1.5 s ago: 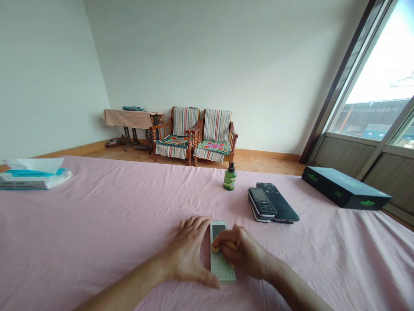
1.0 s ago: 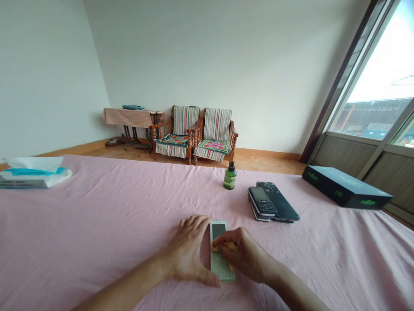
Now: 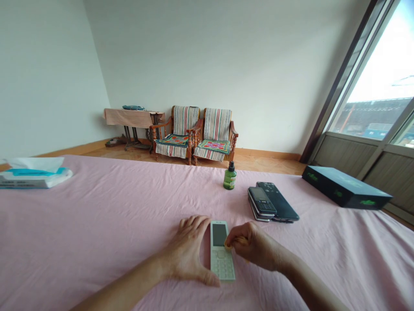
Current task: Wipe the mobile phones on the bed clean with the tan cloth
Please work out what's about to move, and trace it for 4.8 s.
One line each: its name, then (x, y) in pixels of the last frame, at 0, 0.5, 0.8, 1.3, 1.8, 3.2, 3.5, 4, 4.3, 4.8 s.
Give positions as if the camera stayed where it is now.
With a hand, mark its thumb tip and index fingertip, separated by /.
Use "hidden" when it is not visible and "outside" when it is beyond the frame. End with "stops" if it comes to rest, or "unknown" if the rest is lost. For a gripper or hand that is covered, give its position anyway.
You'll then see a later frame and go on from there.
tan cloth: (229, 244) (226, 236) (226, 230) (226, 227) (227, 231) (218, 229) (218, 230) (217, 234) (216, 235) (233, 228)
left hand: (219, 287)/(215, 221) (219, 288)/(216, 221) (220, 287)/(216, 221) (219, 288)/(216, 221) (218, 289)/(215, 218) (225, 288)/(215, 207) (224, 288)/(214, 208) (226, 291)/(215, 209) (224, 294)/(215, 210) (220, 300)/(216, 212)
right hand: (237, 247)/(226, 253) (235, 235)/(226, 242) (232, 229)/(225, 233) (231, 228)/(225, 230) (233, 232)/(225, 235) (227, 231)/(221, 239) (223, 235)/(214, 239) (227, 238)/(221, 247) (229, 244)/(221, 252) (237, 232)/(229, 232)

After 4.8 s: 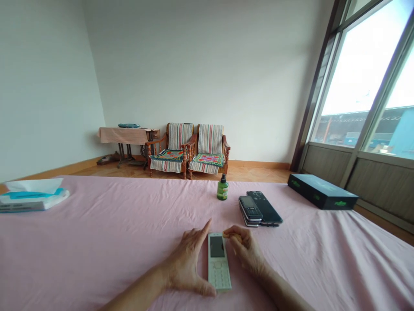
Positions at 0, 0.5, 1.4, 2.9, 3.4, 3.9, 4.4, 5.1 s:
tan cloth: (226, 235) (210, 254) (215, 232) (225, 248) (227, 253) (224, 255) (226, 255) (222, 261)
left hand: (216, 300)/(211, 220) (209, 290)/(204, 215) (217, 302)/(207, 218) (219, 295)/(210, 219) stops
right hand: (230, 237)/(223, 239) (214, 275)/(213, 275) (219, 245)/(215, 249) (226, 255)/(224, 263) (228, 261)/(233, 280) (227, 262)/(229, 277) (231, 259)/(233, 278) (229, 261)/(218, 265)

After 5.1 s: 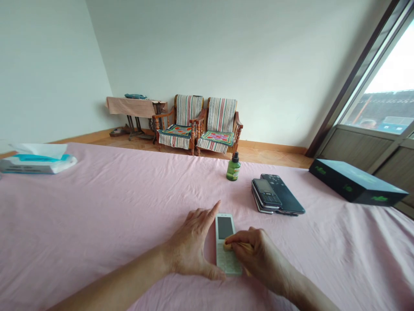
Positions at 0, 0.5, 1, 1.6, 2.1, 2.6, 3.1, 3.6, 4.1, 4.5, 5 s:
tan cloth: (229, 246) (231, 246) (233, 246) (232, 246) (233, 238) (227, 243) (224, 246) (229, 259) (237, 246) (233, 239) (233, 242)
right hand: (237, 248)/(223, 250) (236, 247)/(224, 253) (235, 248)/(226, 258) (237, 246)/(225, 253) (239, 240)/(228, 243) (234, 246)/(223, 255) (234, 249)/(222, 257) (240, 259)/(228, 268) (244, 253)/(232, 259) (238, 243)/(228, 250) (242, 246)/(233, 257)

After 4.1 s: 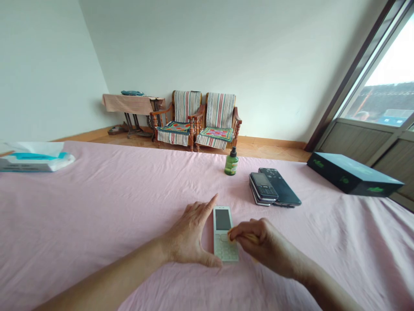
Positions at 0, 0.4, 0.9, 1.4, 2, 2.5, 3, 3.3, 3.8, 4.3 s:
tan cloth: (233, 237) (229, 230) (230, 233) (232, 238) (221, 243) (223, 241) (226, 242) (224, 238) (217, 238) (220, 234)
right hand: (240, 243)/(228, 248) (235, 234)/(225, 241) (239, 236)/(230, 247) (239, 240)/(232, 253) (229, 246)/(226, 264) (230, 245)/(226, 262) (234, 243)/(229, 260) (232, 242)/(222, 255) (227, 244)/(224, 261) (230, 239)/(223, 254)

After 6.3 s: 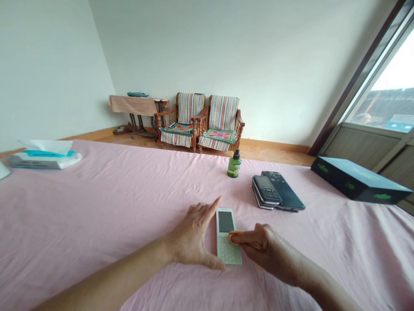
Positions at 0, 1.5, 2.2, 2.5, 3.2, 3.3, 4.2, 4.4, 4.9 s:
tan cloth: (234, 238) (238, 242) (231, 246) (225, 246) (236, 245) (235, 244) (234, 244) (236, 253) (235, 253)
right hand: (239, 243)/(237, 260) (243, 249)/(243, 271) (242, 255)/(241, 274) (235, 253)/(238, 272) (244, 251)/(239, 267) (244, 252)/(237, 268) (247, 251)/(240, 266) (250, 259)/(246, 278) (248, 255)/(235, 266)

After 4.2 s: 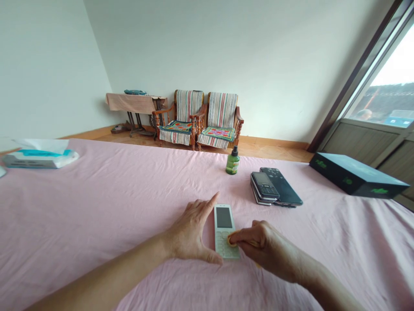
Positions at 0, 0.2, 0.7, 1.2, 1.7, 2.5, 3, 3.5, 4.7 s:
tan cloth: (232, 240) (233, 249) (232, 249) (230, 249) (227, 251) (222, 247) (221, 247) (224, 248) (243, 240)
right hand: (245, 247)/(237, 261) (247, 255)/(243, 273) (246, 250)/(233, 261) (242, 253)/(232, 269) (235, 250)/(229, 266) (231, 257)/(237, 272) (230, 257)/(238, 273) (240, 257)/(242, 276) (247, 244)/(237, 256)

